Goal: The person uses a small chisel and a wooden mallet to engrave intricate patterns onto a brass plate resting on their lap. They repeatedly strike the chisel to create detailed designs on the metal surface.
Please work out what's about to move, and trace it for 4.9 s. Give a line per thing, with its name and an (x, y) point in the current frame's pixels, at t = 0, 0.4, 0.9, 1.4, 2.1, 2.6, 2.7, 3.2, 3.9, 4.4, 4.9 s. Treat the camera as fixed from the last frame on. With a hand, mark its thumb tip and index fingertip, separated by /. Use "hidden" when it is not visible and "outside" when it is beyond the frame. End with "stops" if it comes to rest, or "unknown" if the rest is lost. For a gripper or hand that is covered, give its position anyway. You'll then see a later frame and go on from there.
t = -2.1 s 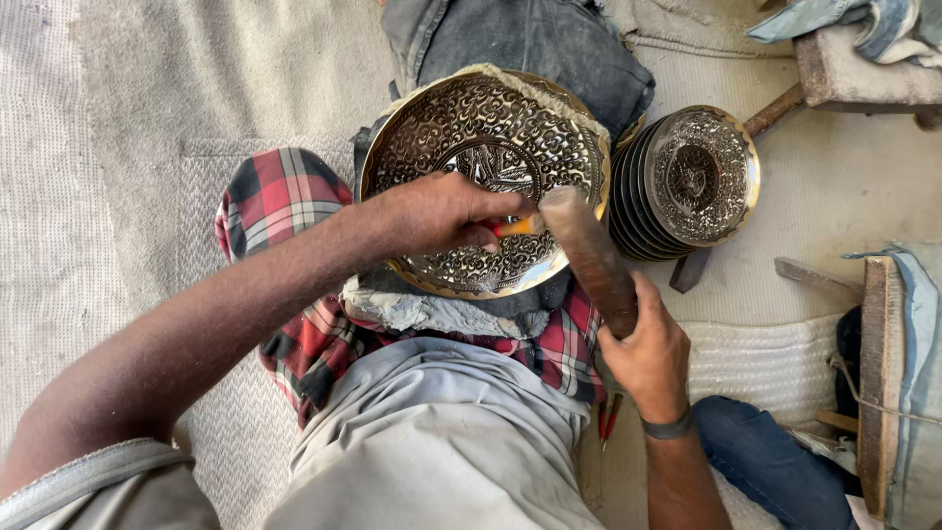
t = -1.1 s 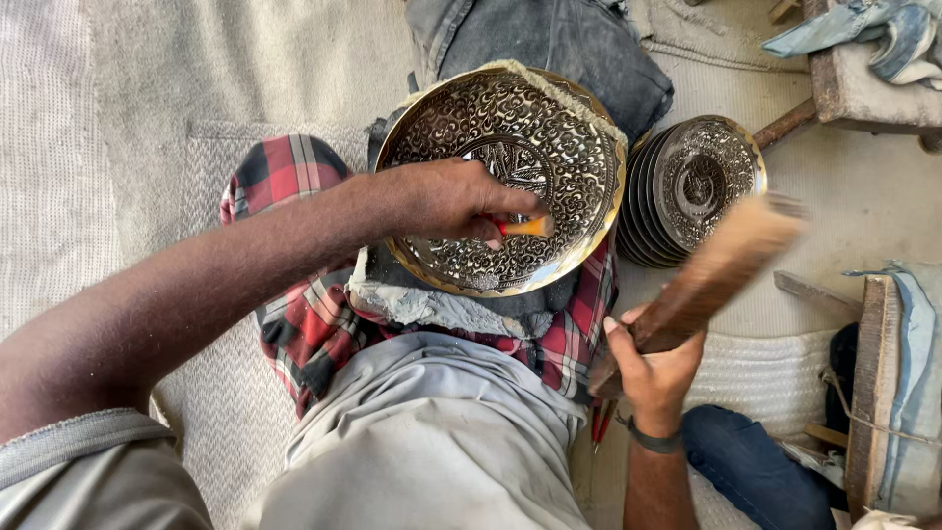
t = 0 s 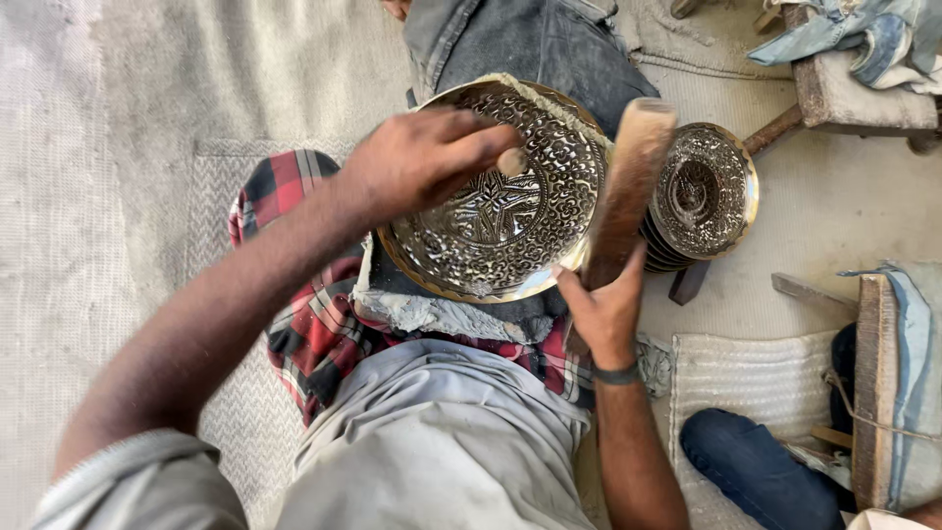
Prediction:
small chisel with orange and red handle: (503, 165) (474, 199) (518, 217) (517, 218) (521, 224) (518, 227) (516, 229) (514, 229) (512, 238) (511, 236) (505, 234)
wooden stick mallet: (623, 209) (655, 144) (613, 251) (612, 257) (749, 257) (676, 270) (701, 269) (670, 270) (617, 282) (694, 298) (643, 288)
left hand: (489, 167)/(505, 135) (480, 229)/(482, 178) (515, 247)/(532, 199) (515, 247)/(530, 201) (513, 251)/(536, 206) (507, 251)/(537, 209) (505, 253)/(534, 210) (505, 254)/(535, 213) (502, 259)/(540, 223) (498, 258)/(539, 226) (491, 253)/(532, 228)
right hand: (556, 265)/(610, 228) (592, 205)/(653, 150) (617, 300)/(656, 251) (633, 314)/(658, 250) (638, 308)/(686, 267) (616, 313)/(653, 281) (613, 313)/(636, 304) (602, 319)/(632, 297) (598, 324)/(634, 289) (604, 328)/(657, 295) (590, 325)/(625, 298)

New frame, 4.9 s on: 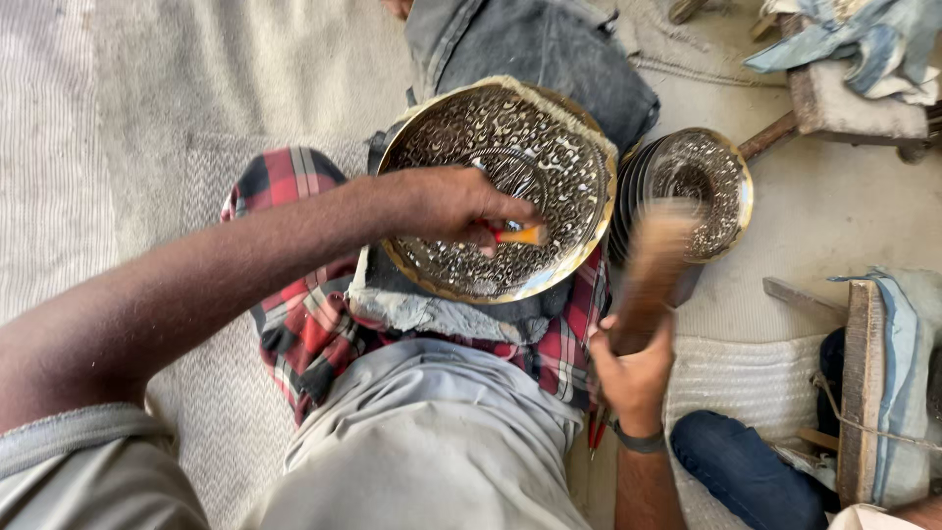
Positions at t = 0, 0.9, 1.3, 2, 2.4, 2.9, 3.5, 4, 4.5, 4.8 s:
small chisel with orange and red handle: (514, 236) (492, 178) (513, 222) (530, 231) (529, 231) (527, 237) (526, 240) (529, 239) (525, 241) (522, 244)
wooden stick mallet: (648, 291) (641, 205) (680, 187) (650, 254) (632, 255) (603, 269) (597, 276) (674, 287) (696, 296) (695, 301)
large engraved brass plate: (496, 193) (503, 203) (514, 201) stops
left hand: (500, 253)/(541, 230) (489, 191)/(497, 152) (513, 252)/(520, 198) (526, 256)/(545, 214) (524, 257)/(547, 213) (523, 255)/(543, 221) (519, 260)/(544, 227) (519, 259)/(551, 226) (512, 261)/(553, 229) (509, 264)/(547, 234)
right hand: (595, 327)/(630, 302) (570, 252)/(636, 210) (590, 248)/(639, 209) (646, 302)/(679, 252) (635, 324)/(667, 271) (624, 326)/(658, 283) (616, 325)/(644, 289) (603, 332)/(641, 299) stops

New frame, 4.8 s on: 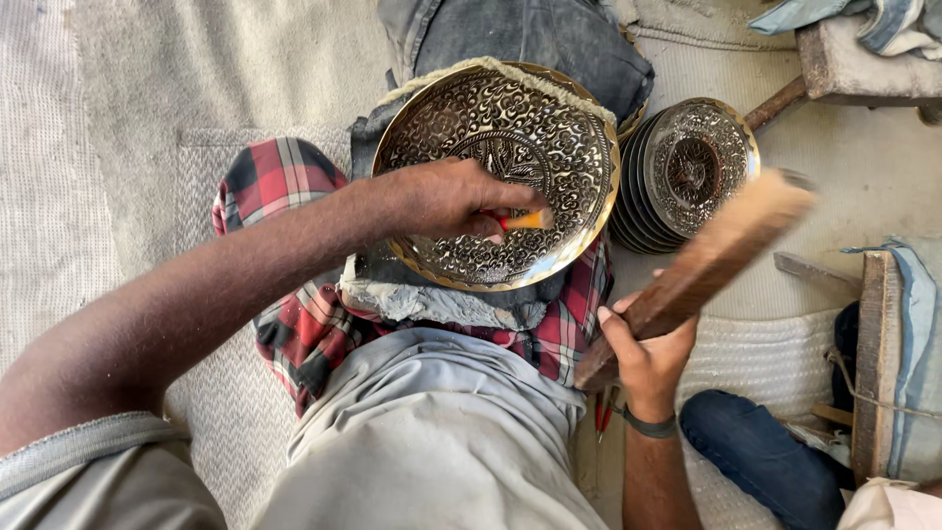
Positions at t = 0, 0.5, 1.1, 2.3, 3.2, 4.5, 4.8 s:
small chisel with orange and red handle: (518, 221) (517, 227) (512, 229) (509, 197) (509, 193) (505, 208) (503, 207)
wooden stick mallet: (699, 274) (639, 277) (670, 292) (659, 174) (720, 198) (639, 228) (648, 232)
left hand: (505, 242)/(543, 210) (500, 245)/(546, 218) (499, 244)/(548, 225) (506, 227)/(516, 169) (507, 224)/(521, 177) (497, 231)/(527, 187) (497, 233)/(524, 187)
right hand: (605, 311)/(648, 279) (593, 319)/(634, 287) (601, 319)/(636, 301) (593, 240)/(641, 194) (640, 275)/(672, 243) (619, 294)/(653, 242) (615, 294)/(656, 244)

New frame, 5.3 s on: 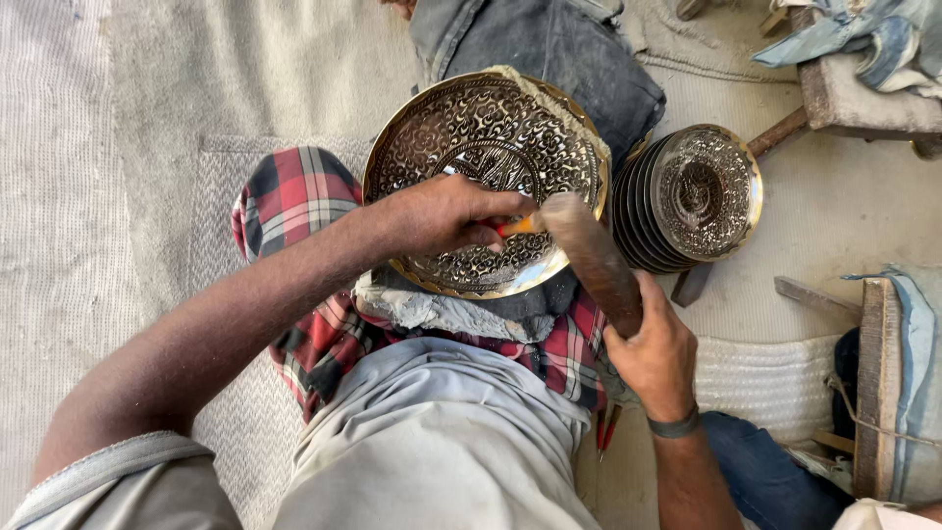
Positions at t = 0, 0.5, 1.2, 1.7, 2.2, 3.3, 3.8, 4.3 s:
small chisel with orange and red handle: (514, 227) (513, 227) (506, 231) (506, 233) (504, 235) (500, 234) (497, 241) (290, 1)
wooden stick mallet: (598, 268) (662, 273) (610, 270) (582, 278) (690, 288) (664, 290) (600, 292) (664, 310)
left hand: (510, 249)/(542, 206) (502, 251)/(539, 210) (493, 254)/(535, 220) (493, 255)/(532, 224) (491, 254)/(538, 226) (482, 249)/(531, 232) (481, 259)/(538, 238) (306, 38)/outside
right hand: (614, 320)/(642, 275) (605, 320)/(640, 289) (597, 323)/(629, 287) (595, 324)/(626, 289) (594, 326)/(633, 295) (600, 326)/(633, 302) (594, 332)/(626, 302) (623, 340)/(657, 323)

